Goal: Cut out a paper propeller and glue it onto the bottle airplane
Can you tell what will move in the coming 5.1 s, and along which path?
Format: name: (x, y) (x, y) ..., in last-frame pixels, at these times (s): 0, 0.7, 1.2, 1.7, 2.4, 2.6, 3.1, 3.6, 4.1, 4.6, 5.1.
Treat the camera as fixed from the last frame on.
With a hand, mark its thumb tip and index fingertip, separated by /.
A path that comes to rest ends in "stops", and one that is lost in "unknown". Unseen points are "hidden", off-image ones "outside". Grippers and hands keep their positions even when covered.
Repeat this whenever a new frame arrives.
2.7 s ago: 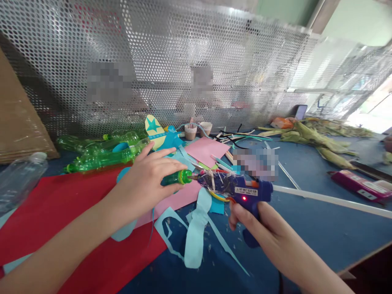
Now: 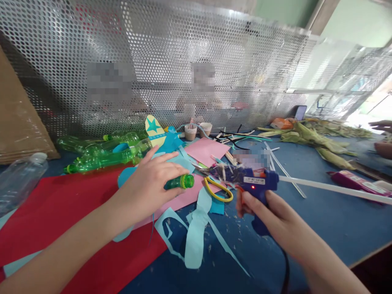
dark blue hot glue gun: (251, 179) (297, 197) (288, 206) stops
bottle airplane wrapped in blue paper: (151, 180) (149, 179) (150, 179) (147, 178) (147, 179) (142, 182) (144, 186) (143, 188) (142, 189) (141, 188) (143, 185)
light blue paper propeller: (198, 222) (198, 222) (198, 222) (196, 222) (201, 166) (214, 159) (195, 174) (188, 175) stops
left hand: (184, 188)/(189, 179) (180, 186)/(187, 176) (183, 188)/(188, 179) (179, 186)/(185, 175) (183, 183)/(186, 173) (181, 181)/(183, 170) (186, 185)/(187, 178) (186, 185)/(184, 181) (186, 185)/(185, 181) (184, 182)/(184, 177) (184, 182)/(187, 173)
right hand: (240, 194)/(239, 212) (285, 193)/(303, 224) (225, 205)/(212, 204) (209, 196)/(207, 204) (218, 172)/(222, 176) (225, 167)/(229, 167) (204, 180)/(211, 184) (199, 187)/(204, 193) (192, 192)/(191, 186) (189, 200)/(184, 175) (189, 207)/(192, 175)

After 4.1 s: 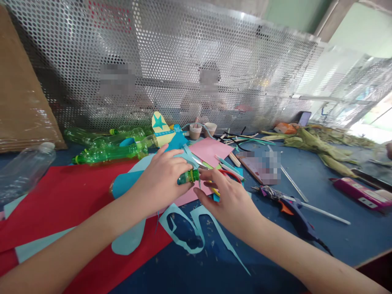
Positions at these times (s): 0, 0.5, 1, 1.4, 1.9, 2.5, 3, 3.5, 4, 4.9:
bottle airplane wrapped in blue paper: (150, 181) (149, 181) (151, 178) (153, 175) (175, 168) (170, 179) stops
light blue paper propeller: (198, 171) (197, 170) (199, 170) (199, 172) (192, 197) (170, 221) (168, 224) (177, 222) (179, 223) (175, 224)
left hand: (193, 181)/(192, 176) (191, 178)/(191, 172) (191, 178)/(194, 169) (193, 179)/(195, 171) (177, 189)/(194, 191) (169, 175)/(174, 173) (156, 149)/(163, 145) (158, 150)/(163, 148) (160, 152)/(165, 150) (163, 157)/(165, 151)
right hand: (199, 187)/(199, 182) (197, 194)/(192, 171) (197, 201)/(199, 171) (198, 201)/(199, 172) (195, 198)/(196, 177) (189, 218)/(178, 210) (181, 216)/(172, 217) (186, 214)/(178, 212) (188, 216)/(179, 210) (184, 226)/(175, 211)

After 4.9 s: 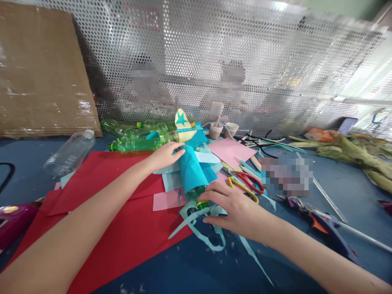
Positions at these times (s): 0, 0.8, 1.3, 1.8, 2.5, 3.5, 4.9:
bottle airplane wrapped in blue paper: (193, 172) (188, 174) (190, 177) (192, 178) (191, 178) (193, 179) (188, 178)
light blue paper propeller: (196, 215) (187, 223) (186, 228) (198, 230) (207, 231) (212, 227) (213, 226)
left hand: (185, 150)/(187, 145) (186, 151)/(187, 148) (189, 152)/(190, 150) (191, 153)/(190, 150) (189, 153)/(191, 154) (190, 153)/(190, 154) (182, 144)/(187, 151)
right hand: (205, 218)/(197, 203) (205, 188)/(200, 186) (206, 169)/(196, 166) (210, 166)/(203, 160) (224, 224)/(210, 215) (219, 222)/(211, 218) (219, 218)/(209, 217)

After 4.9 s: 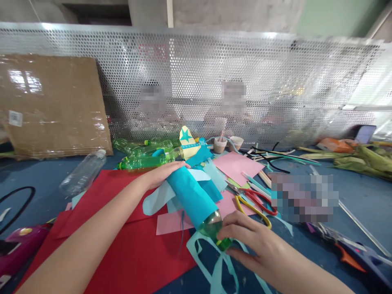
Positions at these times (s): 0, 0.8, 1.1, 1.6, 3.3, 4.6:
bottle airplane wrapped in blue paper: (193, 198) (195, 202) (194, 202) (194, 201) (192, 164) (169, 173)
light blue paper propeller: (221, 256) (222, 262) (221, 262) (220, 262) (223, 173) (210, 170)
left hand: (187, 162)/(193, 169) (189, 167)/(195, 173) (189, 167)/(195, 173) (190, 166)/(194, 174) (175, 150)/(175, 150) (161, 153)/(156, 147)
right hand: (228, 246)/(216, 245) (227, 253)/(214, 249) (228, 252)/(214, 252) (229, 252)/(212, 253) (242, 211)/(236, 204) (224, 230)/(215, 217)

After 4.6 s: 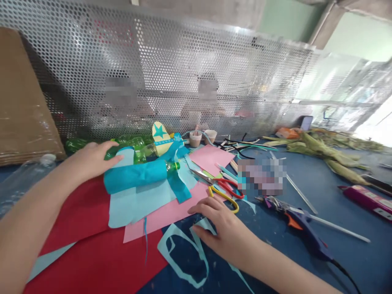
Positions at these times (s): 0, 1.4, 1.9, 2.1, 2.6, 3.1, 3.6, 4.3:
turquoise paper strip: (179, 186) (198, 235) (212, 256) (212, 253) (213, 246) (213, 232) (211, 222) (211, 222)
left hand: (126, 154)/(121, 148) (215, 280)/(217, 288) unknown
right hand: (196, 225)/(187, 214) (210, 207)/(203, 212) (207, 231)/(194, 225) (216, 227)/(201, 226) (243, 201)/(231, 195) (217, 238)/(220, 239) (216, 226)/(218, 219) (213, 223)/(209, 219)

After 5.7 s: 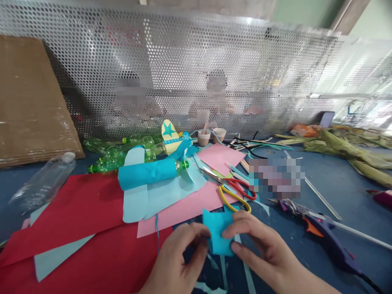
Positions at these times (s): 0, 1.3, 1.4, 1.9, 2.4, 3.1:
light blue paper offcut: (214, 267) (214, 267) (214, 267) (214, 267) (223, 253) (200, 255)
turquoise paper strip: (219, 231) (220, 237) (221, 237) (220, 240) (242, 209) (244, 211)
left hand: (207, 240)/(213, 245) (216, 242)/(224, 219) (218, 243)/(223, 221) (221, 246)/(218, 226) outside/(219, 243) (198, 203)/(191, 222)
right hand: (232, 242)/(225, 241) (224, 233)/(230, 237) (224, 232)/(230, 235) (225, 230)/(229, 234) (247, 206)/(248, 191) (251, 209)/(248, 196)

